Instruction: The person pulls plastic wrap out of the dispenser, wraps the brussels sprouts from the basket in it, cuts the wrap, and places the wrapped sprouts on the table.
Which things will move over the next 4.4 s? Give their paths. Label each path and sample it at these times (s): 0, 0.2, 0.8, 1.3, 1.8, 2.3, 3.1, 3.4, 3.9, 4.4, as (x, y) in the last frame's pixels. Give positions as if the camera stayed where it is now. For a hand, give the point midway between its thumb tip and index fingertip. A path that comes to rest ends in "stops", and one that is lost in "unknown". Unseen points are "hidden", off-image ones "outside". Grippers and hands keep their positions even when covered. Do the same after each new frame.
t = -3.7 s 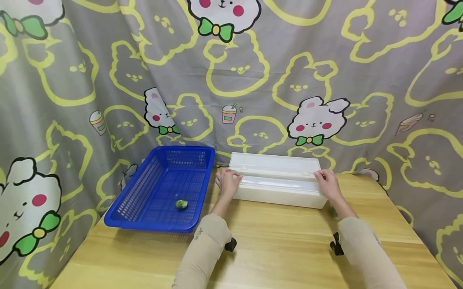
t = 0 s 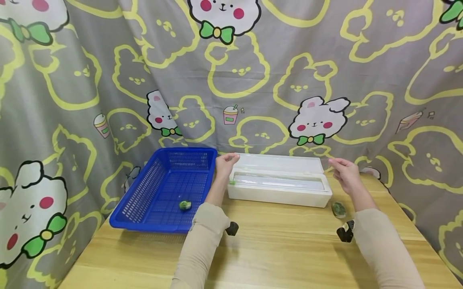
clear plastic wrap sheet: (281, 169) (282, 169) (282, 168) (283, 166) (284, 163) (285, 161) (286, 159) (286, 158) (289, 156) (290, 155)
left hand: (239, 155) (239, 154) (238, 150) (238, 148) (236, 144) (236, 139) (236, 134) stops
right hand: (331, 161) (332, 158) (335, 155) (339, 153) (342, 148) (345, 143) (352, 136) (354, 135) (360, 132) (366, 133)

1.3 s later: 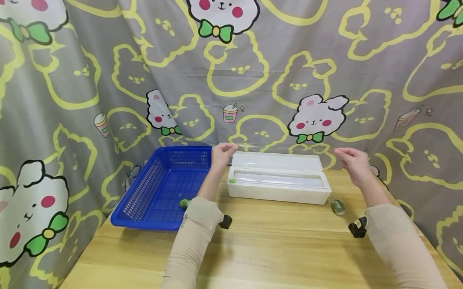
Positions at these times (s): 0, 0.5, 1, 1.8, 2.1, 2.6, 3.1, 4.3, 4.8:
clear plastic wrap sheet: (283, 164) (283, 161) (284, 159) (286, 156) (286, 156) (288, 154) (289, 153) (290, 183) (290, 200)
left hand: (237, 147) (236, 143) (235, 138) (235, 132) (235, 131) (236, 128) (236, 129) (233, 190) (237, 221)
right hand: (338, 151) (340, 146) (344, 140) (350, 134) (352, 132) (358, 130) (364, 131) (374, 189) (372, 216)

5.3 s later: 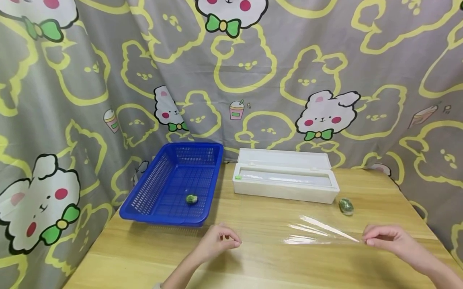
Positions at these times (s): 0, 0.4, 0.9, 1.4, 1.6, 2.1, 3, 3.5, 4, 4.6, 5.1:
clear plastic wrap sheet: (293, 215) (289, 222) (287, 224) stops
left hand: (241, 247) (239, 255) (241, 254) (242, 256) (240, 257) (242, 243) (240, 240) (245, 230) (229, 220) (198, 195) (195, 193)
right hand: (368, 244) (351, 267) (341, 272) (338, 272) (338, 272) (333, 256) (335, 252) stops

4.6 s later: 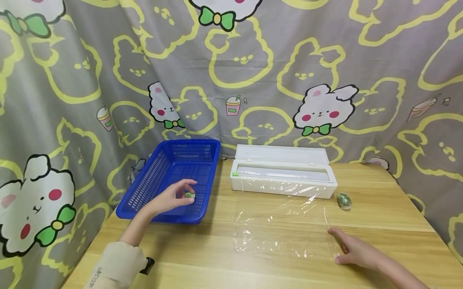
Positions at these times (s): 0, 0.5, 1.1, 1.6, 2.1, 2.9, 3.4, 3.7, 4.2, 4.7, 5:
green brussels sprout: (190, 195) (190, 195) (190, 195) (190, 196) (189, 195) (192, 183) (209, 183) (225, 191) (258, 205) (269, 217) (274, 225)
left hand: (195, 193) (192, 191) (191, 195) (193, 198) (191, 199) (195, 185) (212, 185) (229, 192) (262, 208) (274, 222) (280, 228)

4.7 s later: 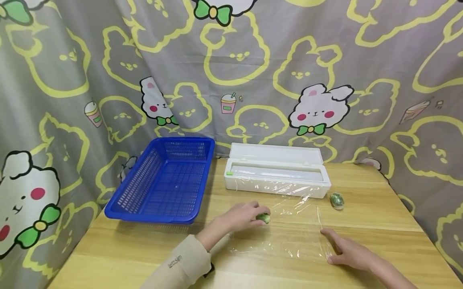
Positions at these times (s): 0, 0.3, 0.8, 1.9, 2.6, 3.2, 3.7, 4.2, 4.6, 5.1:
clear plastic wrap sheet: (276, 222) (276, 222) (276, 222) (278, 222) (279, 214) stops
green brussels sprout: (263, 218) (268, 225) stops
left hand: (269, 222) (274, 229) (275, 230) (235, 256) (235, 238) (237, 221) (237, 222) (235, 225) (239, 226) (268, 226)
right hand: (325, 248) (324, 247) (324, 248) (327, 248) (330, 253) (325, 236) (327, 238) (325, 236) (325, 240) (326, 241)

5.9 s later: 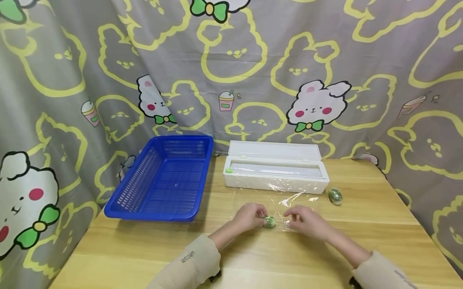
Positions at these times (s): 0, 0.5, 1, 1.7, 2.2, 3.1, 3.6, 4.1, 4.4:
clear plastic wrap sheet: (277, 208) (277, 204) (277, 202) (276, 196) (277, 195) (275, 193) stops
green brussels sprout: (269, 222) (269, 220) (268, 217) (267, 214) (268, 211) (267, 201) (267, 197) stops
left hand: (267, 223) (267, 220) (266, 214) (265, 215) (264, 211) (267, 205) (266, 200) stops
right hand: (288, 221) (271, 225) (272, 222) (271, 211) (270, 215) (269, 202) (269, 200) (269, 195) (268, 195)

